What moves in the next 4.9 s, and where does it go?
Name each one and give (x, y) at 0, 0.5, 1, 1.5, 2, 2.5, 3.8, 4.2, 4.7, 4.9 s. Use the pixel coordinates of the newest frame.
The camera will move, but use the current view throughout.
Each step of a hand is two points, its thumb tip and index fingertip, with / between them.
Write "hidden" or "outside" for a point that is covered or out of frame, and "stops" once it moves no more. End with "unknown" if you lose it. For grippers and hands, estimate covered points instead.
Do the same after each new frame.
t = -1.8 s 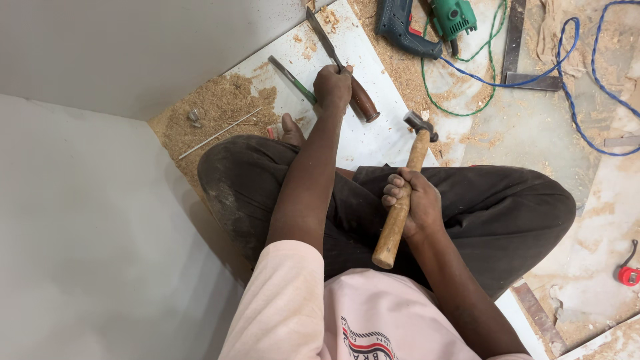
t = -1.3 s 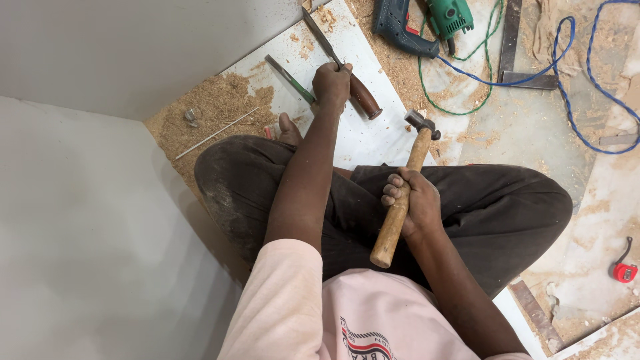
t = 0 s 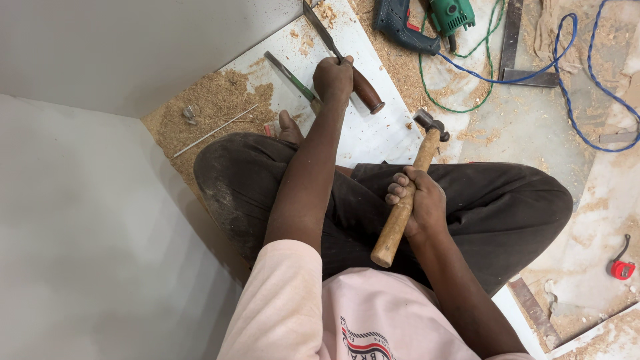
ball-peen hammer with wooden handle: (410, 186) (406, 186) (392, 187) (398, 181) (398, 182) (401, 184) (386, 186) (395, 181) (408, 180) (410, 170)
wide chisel with dark brown handle: (342, 59) (342, 58) (343, 58) (343, 60) (342, 59) (342, 59) (340, 58) (343, 56) (356, 73) (361, 86)
left hand: (351, 57)/(345, 67) (350, 56)/(345, 66) (350, 56)/(346, 66) (354, 57)/(349, 66) (351, 57)/(345, 66) (351, 58)/(345, 67) (349, 57)/(344, 66) (353, 58)/(347, 64) (363, 73)/(350, 78) (369, 88)/(349, 89)
right hand: (410, 168)/(407, 170) (405, 168)/(403, 170) (389, 169)/(388, 170) (396, 163)/(395, 167) (396, 164)/(394, 167) (399, 167)/(397, 171) (384, 168)/(383, 171) (392, 162)/(389, 164) (405, 161)/(403, 164) (407, 152)/(405, 154)

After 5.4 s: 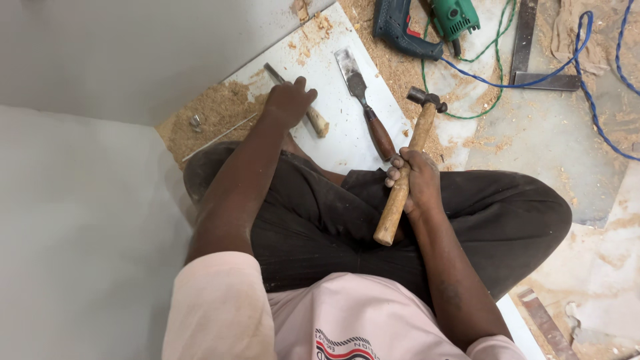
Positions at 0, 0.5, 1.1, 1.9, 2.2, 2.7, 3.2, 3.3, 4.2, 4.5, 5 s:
ball-peen hammer with wooden handle: (408, 167) (405, 166) (413, 155) (397, 89) (380, 79) (384, 82) (386, 92) (385, 84) (385, 86) (383, 84) (396, 80)
narrow green chisel with pale wooden handle: (298, 100) (302, 93) outside (305, 3) (314, 2) (313, 3) (312, 9) (313, 5) (321, 0) stops
left hand: (302, 105)/(310, 94) (307, 86)/(311, 82) outside (315, 6)/outside (318, 11)/(316, 2) (310, 9)/(313, 1) (310, 22)/(316, 11) (309, 16)/(317, 9) (314, 12)/(320, 2) (314, 10)/outside (328, 6)/outside
right hand: (404, 150)/(404, 152) (402, 151)/(403, 153) (403, 146)/(405, 147) (388, 106)/(399, 96) (381, 94)/(390, 83) (379, 95)/(388, 82) (383, 102)/(392, 92) (384, 99)/(396, 85) (382, 94)/(386, 86) (379, 93)/(383, 80) (389, 93)/(403, 77)

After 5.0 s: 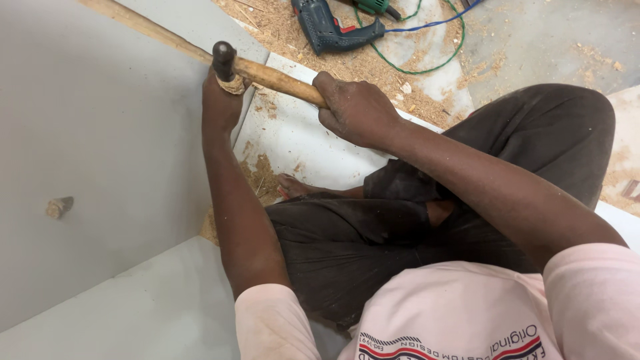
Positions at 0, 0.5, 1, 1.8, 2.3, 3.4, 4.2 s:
ball-peen hammer with wooden handle: (320, 98) (325, 100) (326, 101) (323, 102) (324, 104) (323, 95) (337, 105)
narrow green chisel with pale wooden handle: (231, 84) (239, 84) (235, 78) (241, 83) (241, 80) (224, 75) (239, 94)
left hand: (251, 77)/(239, 61) (255, 80)/(247, 67) (251, 79)/(246, 68) (247, 79)/(243, 65) (248, 79)/(246, 66) (247, 73)/(239, 71) (260, 90)/(248, 81)
right hand: (322, 111)/(324, 93) (329, 113)/(334, 98) (328, 116)/(333, 100) (326, 116)/(331, 101) (325, 113)/(329, 101) (316, 104)/(327, 93) (335, 117)/(339, 100)

